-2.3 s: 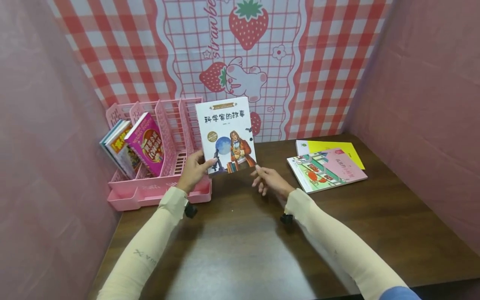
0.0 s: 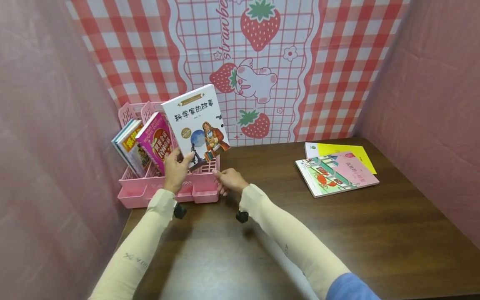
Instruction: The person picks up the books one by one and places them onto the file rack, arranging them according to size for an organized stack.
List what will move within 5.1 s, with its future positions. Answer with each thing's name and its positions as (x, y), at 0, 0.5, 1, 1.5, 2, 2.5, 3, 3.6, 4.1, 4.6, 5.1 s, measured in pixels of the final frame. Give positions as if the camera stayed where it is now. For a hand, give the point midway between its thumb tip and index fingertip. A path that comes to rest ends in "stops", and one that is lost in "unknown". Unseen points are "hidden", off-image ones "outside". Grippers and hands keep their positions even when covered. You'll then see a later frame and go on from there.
white book with scientist illustration: (197, 127) (179, 127) (159, 128) (149, 130) (142, 130) (135, 127) (166, 130) (179, 140) stops
left hand: (197, 151) (184, 151) (168, 153) (160, 154) (153, 156) (150, 156) (172, 156) (187, 160) (182, 158) (182, 158) (178, 157)
right hand: (219, 177) (219, 177) (220, 178) (219, 178) (220, 178) (220, 178) (220, 178) (220, 177) (221, 177) (221, 178) (240, 176)

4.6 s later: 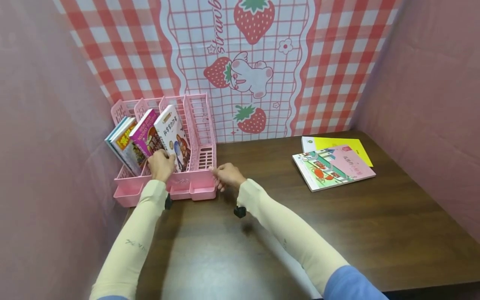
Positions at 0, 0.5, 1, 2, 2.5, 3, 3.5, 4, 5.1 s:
pink book with crab illustration: (334, 167) (334, 167) (334, 167) (332, 167) (331, 167) (333, 170) (322, 169) (309, 167) (292, 170)
left hand: (178, 156) (173, 154) (203, 154) (230, 164) (230, 165) (230, 164) (230, 164) (230, 164) (259, 177)
right hand: (217, 174) (236, 173) (288, 164) (367, 178) (366, 174) (374, 171) (360, 165) (348, 158) (328, 153)

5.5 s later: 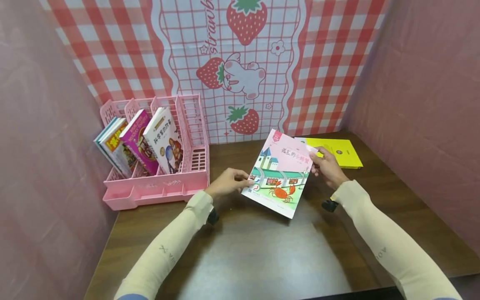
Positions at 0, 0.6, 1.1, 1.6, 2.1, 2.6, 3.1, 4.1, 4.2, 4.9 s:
pink book with crab illustration: (279, 172) (275, 173) (272, 175) (270, 173) (259, 155) (235, 135) (217, 126) (197, 119) (197, 119) (178, 120)
left hand: (257, 184) (259, 192) (257, 193) (256, 190) (247, 175) (227, 162) (215, 153) (200, 147) (199, 147) (185, 147)
right hand: (313, 152) (308, 150) (304, 149) (300, 147) (291, 158) (269, 172) (246, 179) (209, 176) stops

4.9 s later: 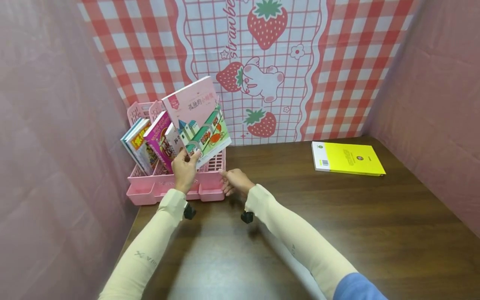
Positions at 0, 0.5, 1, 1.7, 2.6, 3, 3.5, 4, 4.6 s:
pink book with crab illustration: (197, 122) (181, 123) (169, 126) (162, 125) (182, 133) (186, 134) (185, 138) stops
left hand: (203, 148) (190, 151) (181, 153) (174, 153) (194, 157) (195, 159) (195, 162) (192, 156) (234, 158)
right hand: (224, 177) (224, 177) (224, 177) (225, 177) (225, 177) (225, 177) (225, 177) (226, 176) (271, 167)

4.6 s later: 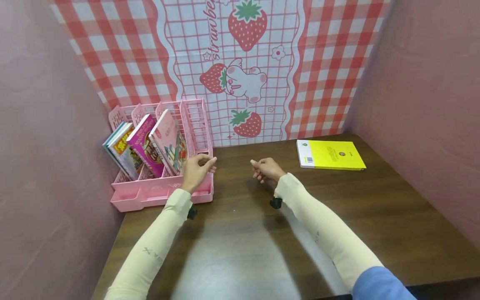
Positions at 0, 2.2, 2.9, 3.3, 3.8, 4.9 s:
yellow book with white band: (331, 154) (323, 168) (322, 169) (322, 162) (317, 157) (303, 147)
left hand: (220, 159) (226, 166) stops
right hand: (257, 166) (352, 177) (346, 180) (344, 175) (340, 173) (326, 166)

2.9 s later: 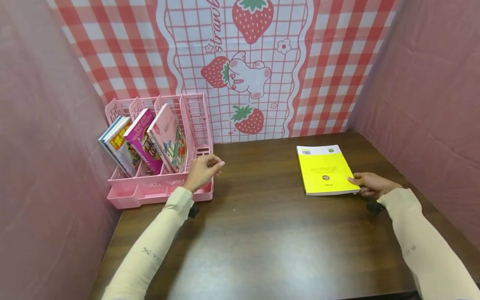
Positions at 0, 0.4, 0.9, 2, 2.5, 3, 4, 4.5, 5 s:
yellow book with white band: (326, 169) (327, 162) (322, 157) (308, 147) (301, 145) (293, 146) (275, 150) (270, 152) (267, 153)
left hand: (228, 164) (228, 164) (228, 164) (229, 163) (229, 163) (231, 164) (255, 172) (260, 175) (259, 173)
right hand: (350, 180) (348, 176) (345, 173) (331, 166) (324, 164) (317, 165) (300, 168) (295, 168) (291, 170)

